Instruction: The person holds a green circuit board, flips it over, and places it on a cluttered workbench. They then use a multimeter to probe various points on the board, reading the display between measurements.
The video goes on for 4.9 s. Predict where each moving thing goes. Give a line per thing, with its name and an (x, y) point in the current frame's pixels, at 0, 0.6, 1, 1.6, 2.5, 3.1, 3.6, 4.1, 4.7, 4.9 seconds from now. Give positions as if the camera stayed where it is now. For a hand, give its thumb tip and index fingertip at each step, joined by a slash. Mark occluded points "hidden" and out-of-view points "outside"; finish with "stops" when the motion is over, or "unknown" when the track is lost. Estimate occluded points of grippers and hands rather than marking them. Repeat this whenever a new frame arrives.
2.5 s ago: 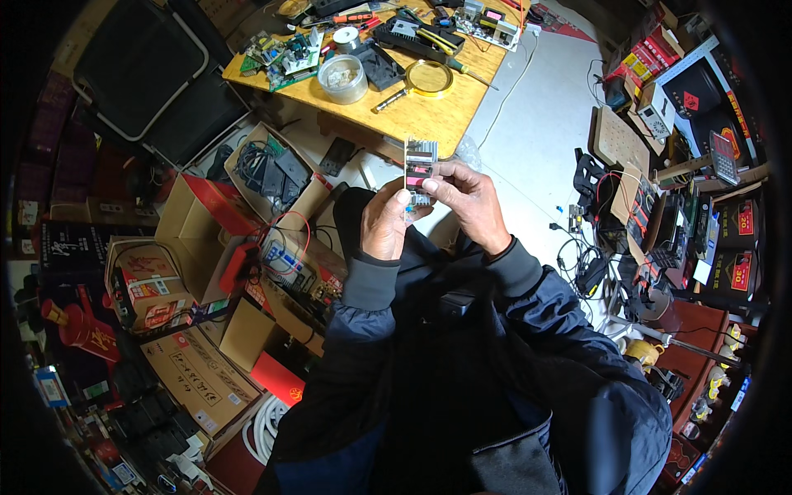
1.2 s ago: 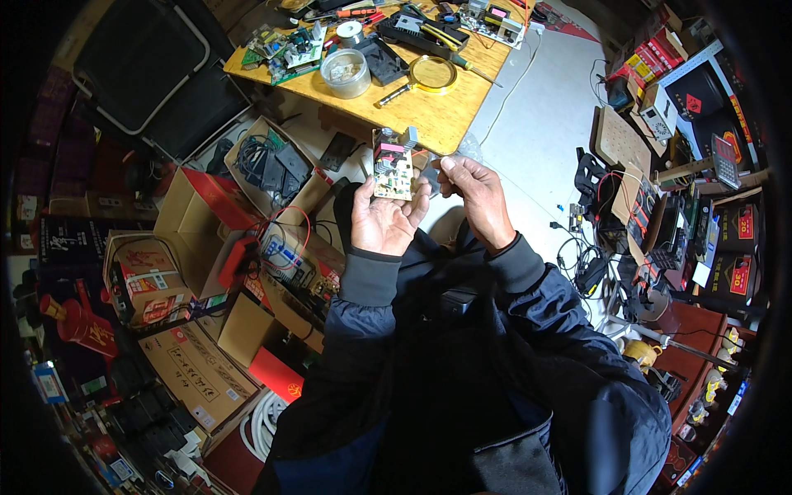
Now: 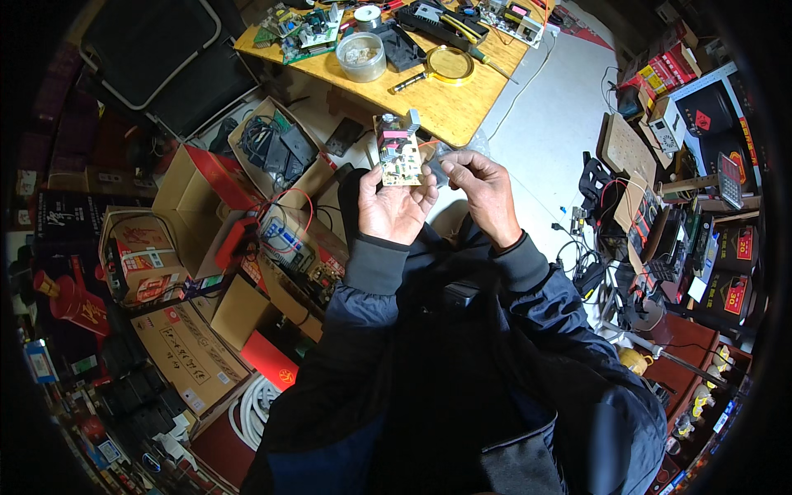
green circuit board with pink transformer: (398, 150) (394, 151) (394, 153) (409, 152) (440, 153) stops
left hand: (373, 165)/(416, 152) (363, 169)/(407, 146) (361, 168)/(419, 156) (380, 176)/(413, 161) (441, 191)/(431, 157) (446, 193)/(416, 151) (447, 197)/(412, 150) (446, 197)/(413, 149) (440, 196)/(409, 148) (440, 201)/(411, 151)
right hand: (447, 164)/(441, 163) (445, 168)/(441, 168) (444, 169)/(440, 168) (445, 167)/(439, 166) (467, 151)/(447, 156) (470, 149)/(442, 150) (468, 150)/(440, 148) (460, 159)/(442, 160) stops

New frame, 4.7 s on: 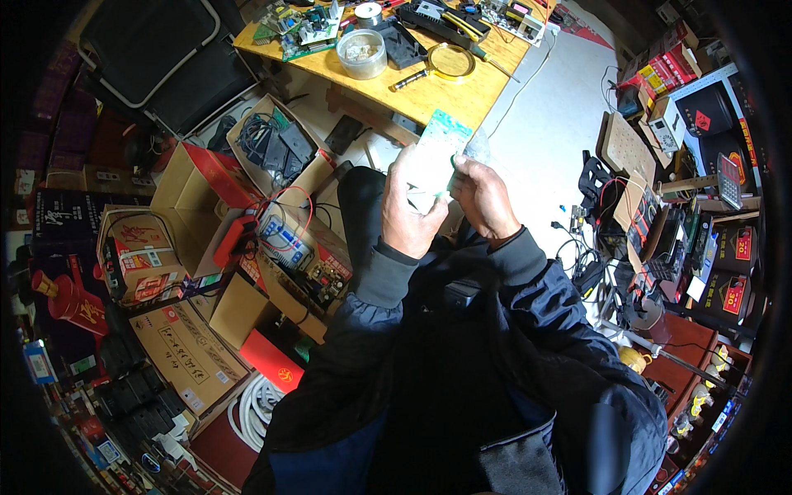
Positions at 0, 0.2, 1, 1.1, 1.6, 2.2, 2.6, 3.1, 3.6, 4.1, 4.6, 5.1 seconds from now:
left hand: (441, 194)/(410, 146) (442, 199)/(412, 149) (430, 189)/(420, 149) (430, 189)/(419, 150) (429, 191)/(422, 151) (421, 192)/(412, 150) (422, 191)/(412, 151) (427, 188)/(413, 152) (434, 191)/(419, 149) (434, 196)/(422, 153) (428, 195)/(414, 155) (425, 193)/(412, 154)

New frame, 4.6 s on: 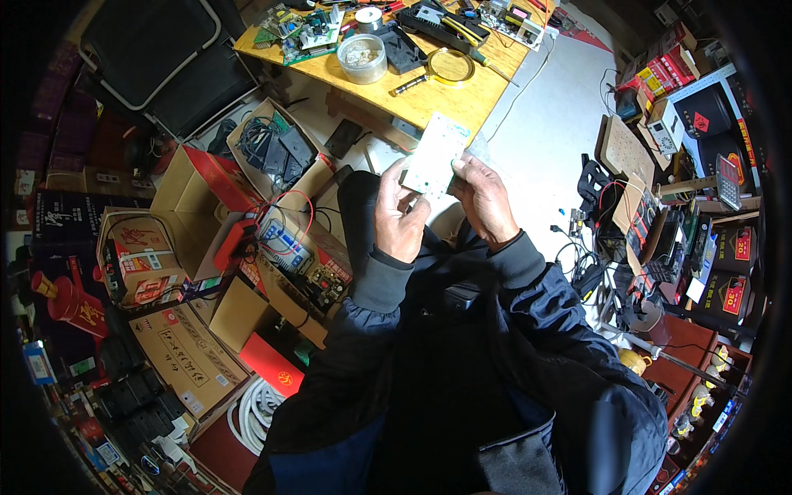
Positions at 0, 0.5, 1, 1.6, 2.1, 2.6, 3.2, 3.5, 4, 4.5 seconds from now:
green circuit board with pink transformer: (437, 156) (435, 155) (433, 157) (428, 182) (430, 183) (429, 166) (429, 167) (427, 171) (423, 181) (420, 187)
left hand: (428, 199)/(414, 159) (425, 197)/(412, 158) (422, 199)/(408, 162) (395, 165)/(404, 147) (396, 172)/(399, 157) (422, 177)/(410, 151) (430, 186)/(415, 148) (410, 181)/(408, 151) (385, 172)/(397, 157) (395, 169)/(396, 164)
right hand: (460, 161)/(443, 155) (457, 161)/(443, 153) (454, 163)/(442, 151) (449, 177)/(434, 164) (449, 174)/(438, 165) (421, 197)/(442, 149) (424, 207)/(436, 150) (428, 208)/(438, 152) (431, 212)/(432, 159) (433, 213)/(427, 163)

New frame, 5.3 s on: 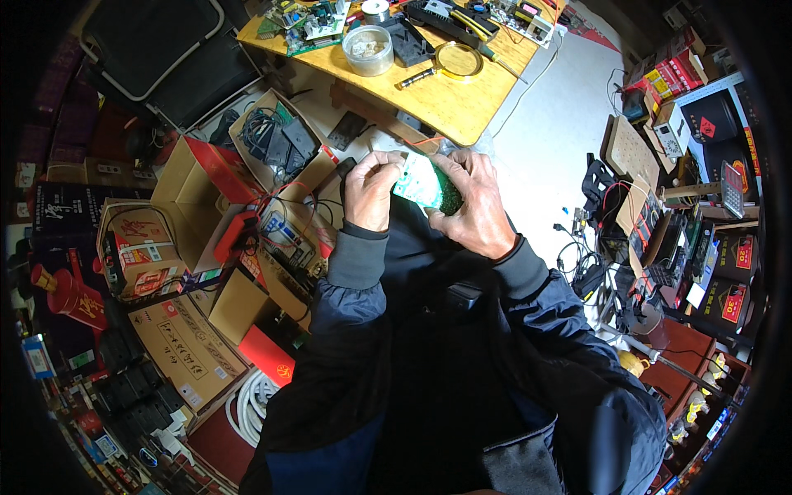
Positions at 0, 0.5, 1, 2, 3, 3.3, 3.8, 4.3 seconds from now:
green circuit board with pink transformer: (424, 182) (435, 174) (433, 166) (447, 156) (461, 120) (450, 133) (443, 130) (425, 138)
left hand: (396, 167)/(399, 159) (393, 167)/(401, 150) (427, 190)/(421, 145) (430, 185)/(419, 136) (439, 144)/(426, 118) (424, 147)/(416, 130) (433, 160)/(418, 128) (429, 175)/(401, 139)
right hand: (437, 211)/(434, 158) (436, 208)/(442, 152) (434, 209)/(444, 147) (452, 192)/(469, 137) (447, 142)/(479, 88) (436, 156)/(465, 101) (439, 162)/(469, 108) (419, 176)/(454, 122)

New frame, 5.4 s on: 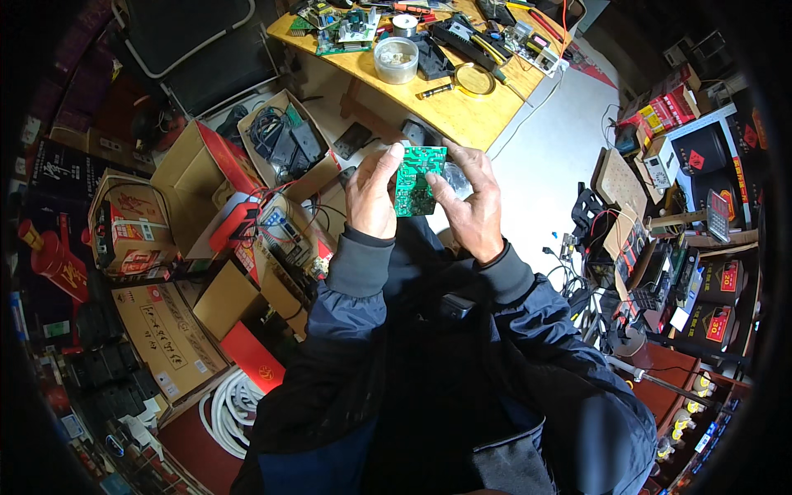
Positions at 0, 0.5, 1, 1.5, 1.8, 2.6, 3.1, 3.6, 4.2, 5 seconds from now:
green circuit board with pink transformer: (420, 179) (428, 177) (435, 183) (440, 181) (443, 180) (441, 181) (454, 157) (465, 127) (467, 121) (470, 118)
left hand: (391, 150)/(402, 147) (406, 157)/(406, 147) (403, 150)/(419, 151) (409, 147)/(424, 152) (415, 148)/(426, 149) (417, 147)/(432, 150) (426, 128)/(440, 131) (435, 106)/(439, 110) (434, 124)/(432, 121) (423, 159)/(419, 145)
right hand: (432, 181)/(447, 144) (447, 171)/(452, 148) (452, 174)/(460, 146) (455, 171)/(461, 145) (457, 169)/(462, 145) (461, 166)/(460, 149) (469, 161)/(475, 138) (451, 172)/(488, 125) (464, 164)/(492, 123) (482, 174)/(511, 139)

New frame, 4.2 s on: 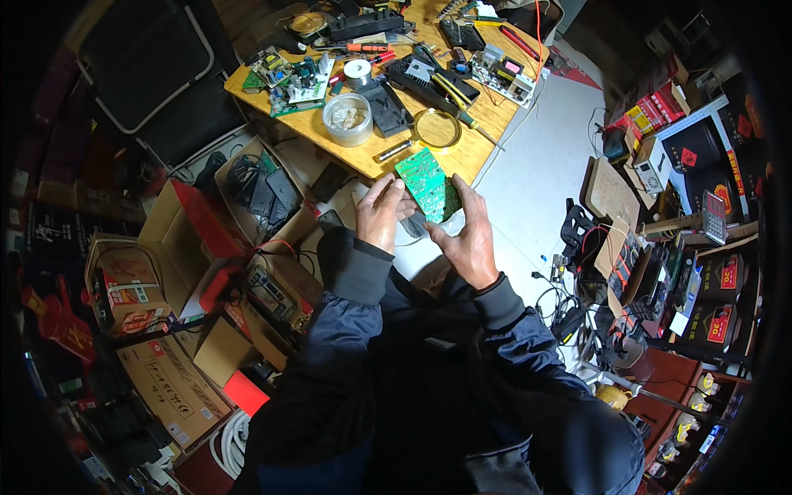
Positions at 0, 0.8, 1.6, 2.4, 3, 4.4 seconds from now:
left hand: (397, 182)/(397, 175) (387, 225)/(384, 206) (373, 263)/(383, 255) (369, 277)/(381, 266) (375, 272)/(389, 261) (372, 269)/(385, 259)
right hand: (430, 226)/(458, 178) (450, 233)/(481, 192) (451, 233)/(476, 194) (434, 216)/(478, 176) (427, 220)/(458, 185) (435, 219)/(462, 184)

